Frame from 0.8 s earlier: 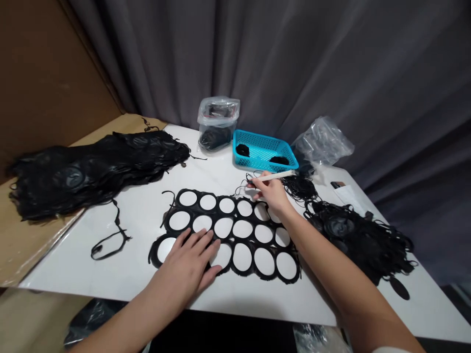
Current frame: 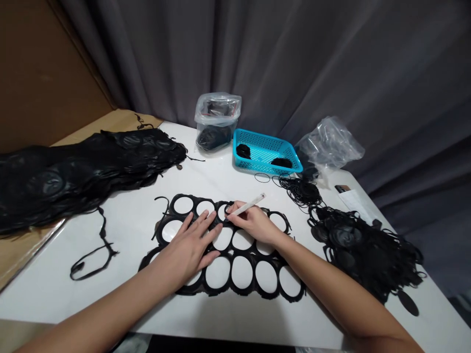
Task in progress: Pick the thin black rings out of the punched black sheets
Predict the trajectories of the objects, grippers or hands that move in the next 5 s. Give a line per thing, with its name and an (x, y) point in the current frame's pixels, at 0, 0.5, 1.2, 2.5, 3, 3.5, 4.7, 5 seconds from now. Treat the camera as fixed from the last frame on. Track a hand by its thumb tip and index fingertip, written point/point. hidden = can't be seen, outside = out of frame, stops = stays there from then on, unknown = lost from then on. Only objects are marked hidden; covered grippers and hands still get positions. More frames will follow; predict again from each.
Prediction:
white pen-like picking tool: (247, 206) (237, 225) (277, 168) (220, 204) (253, 172) (217, 219) (249, 175) (209, 186)
black punched sheet with round holes: (227, 245) (227, 245) (230, 245) (216, 249) (227, 248) stops
bunch of thin black rings: (229, 210) (225, 211) (255, 180) (201, 208) (243, 178) (197, 230) (227, 188) (187, 202)
left hand: (219, 249)/(222, 227) (217, 250)/(223, 227) (216, 250)/(221, 228) (197, 250)/(199, 224) (196, 249)/(197, 224) (190, 274)/(193, 248) (187, 277)/(192, 252) (180, 246)/(177, 222)
right hand: (228, 216)/(230, 218) (225, 225)/(227, 231) (258, 168)/(265, 175) (201, 215)/(206, 220) (242, 171)/(244, 177) (197, 232)/(205, 235) (229, 179)/(236, 183) (184, 194)/(196, 198)

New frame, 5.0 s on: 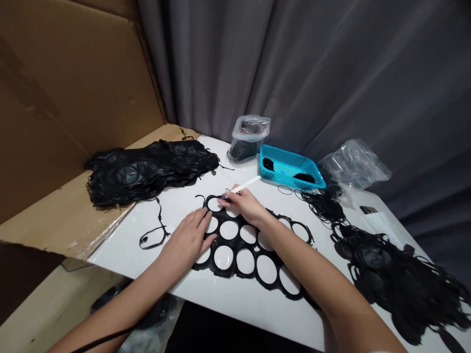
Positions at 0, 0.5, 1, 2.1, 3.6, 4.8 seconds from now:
white pen-like picking tool: (244, 186) (230, 196) (254, 173) (226, 217) (221, 242) (385, 208)
black punched sheet with round holes: (249, 242) (249, 242) (245, 242) (258, 247) stops
bunch of thin black rings: (224, 197) (214, 203) (244, 175) (207, 222) (197, 255) (345, 209)
left hand: (217, 233)/(214, 214) (215, 234)/(214, 216) (214, 233)/(213, 216) (206, 256)/(205, 237) (194, 290)/(201, 271) (199, 248)/(202, 242)
right hand: (223, 191)/(231, 195) (215, 204)/(218, 207) (243, 177)/(245, 183) (210, 226)/(218, 231) (199, 258)/(207, 263) (347, 199)/(363, 203)

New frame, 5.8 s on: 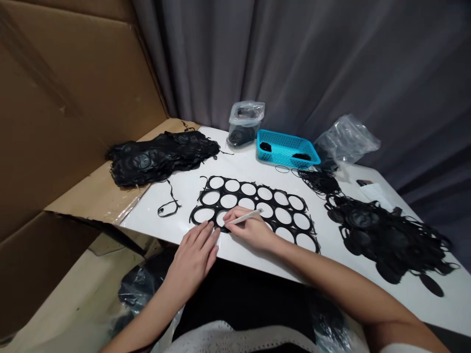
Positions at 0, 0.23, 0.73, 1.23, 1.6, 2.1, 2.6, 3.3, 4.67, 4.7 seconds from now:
white pen-like picking tool: (244, 217) (244, 217) (244, 216) (244, 217) (265, 179) (347, 159) (332, 283) (374, 253) (341, 216) (335, 216)
black punched sheet with round holes: (255, 213) (255, 213) (255, 213) (255, 213) (249, 209) (250, 203) (256, 203) (262, 205) (253, 204) (253, 204)
thin black ring: hidden hidden hidden hidden (241, 191) (329, 168) hidden hidden hidden hidden
left hand: (215, 245)/(220, 231) (216, 245)/(221, 232) (216, 244)/(221, 231) (215, 244)/(221, 231) (214, 243)/(220, 231) (211, 227)/(217, 219) (199, 227)/(215, 216) (254, 230)/(258, 225) (303, 250)/(306, 230) (303, 248)/(305, 227)
right hand: (227, 224)/(230, 230) (227, 224)/(231, 229) (226, 223)/(230, 229) (226, 225)/(229, 231) (249, 183)/(249, 189) (330, 166)/(337, 170) (318, 257)/(310, 257) (339, 245)/(341, 251) (320, 214)/(320, 221) (315, 216)/(315, 221)

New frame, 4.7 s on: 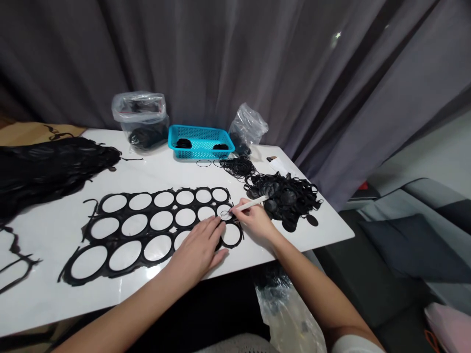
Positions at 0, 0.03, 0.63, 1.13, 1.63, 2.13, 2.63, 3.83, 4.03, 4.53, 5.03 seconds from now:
white pen-like picking tool: (250, 204) (246, 206) (244, 212) (254, 178) (240, 186) (247, 177) (235, 187) (236, 192) (237, 193) (251, 162) (215, 190)
small bunch of thin black rings: (226, 213) (226, 214) (225, 215) (238, 189) (226, 195) (225, 184) (214, 202) (219, 195) (219, 195) (238, 170) hidden
left hand: (226, 251)/(227, 229) (226, 248)/(226, 226) (226, 248)/(225, 227) (224, 250)/(225, 228) (216, 225)/(219, 207) (216, 226)/(219, 211) (215, 206)/(216, 193) (218, 223)/(218, 205) (218, 223)/(219, 206) (216, 223)/(218, 206) (202, 229)/(202, 211)
right hand: (235, 209)/(237, 214) (231, 212)/(233, 217) (227, 217)/(228, 221) (248, 187)/(246, 191) (224, 194)/(232, 197) (231, 179)/(237, 180) (217, 199)/(225, 202) (221, 199)/(226, 203) (221, 200)/(225, 204) (241, 168)/(242, 171) (201, 201)/(208, 203)

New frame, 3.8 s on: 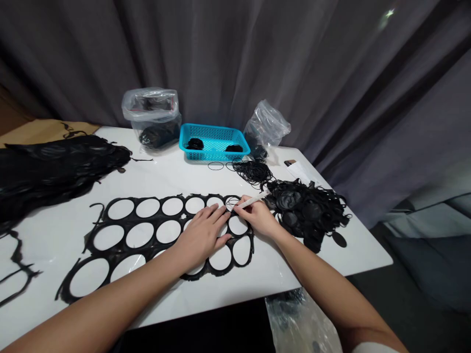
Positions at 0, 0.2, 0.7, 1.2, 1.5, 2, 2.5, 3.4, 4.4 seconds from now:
white pen-like picking tool: (252, 201) (253, 201) (270, 166) (229, 198) (228, 199) (222, 221) (242, 161) (208, 205) (193, 182)
small bunch of thin black rings: (233, 203) (233, 203) (254, 174) hidden hidden hidden hidden hidden hidden
bunch of thin black rings: hidden hidden hidden (214, 205) (211, 207) (212, 206) (227, 169) (190, 208) (173, 201)
left hand: (230, 235)/(231, 214) (230, 234)/(232, 215) (228, 235)/(231, 215) (212, 240)/(213, 220) (213, 241)/(213, 219) (212, 241)/(214, 219) (207, 244)/(208, 220) (197, 245)/(193, 222) (169, 247)/(166, 225)
right hand: (235, 208)/(240, 212) (235, 209)/(239, 213) (257, 172)/(259, 176) (213, 209)/(220, 212) (212, 210)/(218, 213) (214, 220)/(212, 224) (230, 168)/(234, 172) (193, 214)/(197, 218) (171, 199)/(182, 198)

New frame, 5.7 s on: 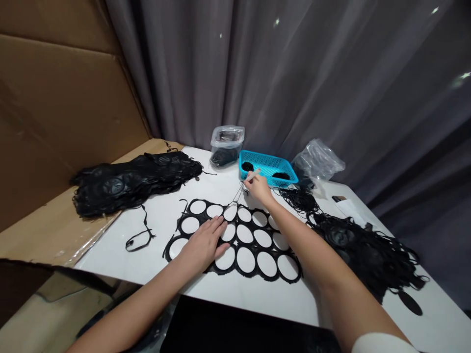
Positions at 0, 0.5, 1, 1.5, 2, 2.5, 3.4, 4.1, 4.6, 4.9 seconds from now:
white pen-like picking tool: (252, 176) (267, 172) (228, 203) (220, 221) (241, 170) (210, 201) (223, 171) (204, 221) (195, 240) (224, 178)
bunch of thin black rings: (244, 186) (253, 185) (213, 211) (212, 212) (234, 178) (194, 209) (217, 177) (185, 232) (184, 230) (221, 178)
left hand: (228, 243)/(228, 224) (227, 244)/(228, 224) (214, 238)/(211, 221) (214, 238)/(211, 221) (211, 238)/(209, 221) (203, 233)/(198, 219) (200, 232)/(198, 220) (191, 256)/(190, 240) (190, 256)/(191, 242) (189, 254)/(187, 240)
right hand: (248, 180)/(248, 183) (255, 179)/(257, 181) (213, 214)/(222, 216) (213, 222)/(214, 226) (238, 175)/(235, 177) (196, 211)/(204, 213) (222, 175)/(215, 176) (189, 234)/(197, 236) (193, 229)/(190, 234) (222, 180)/(220, 182)

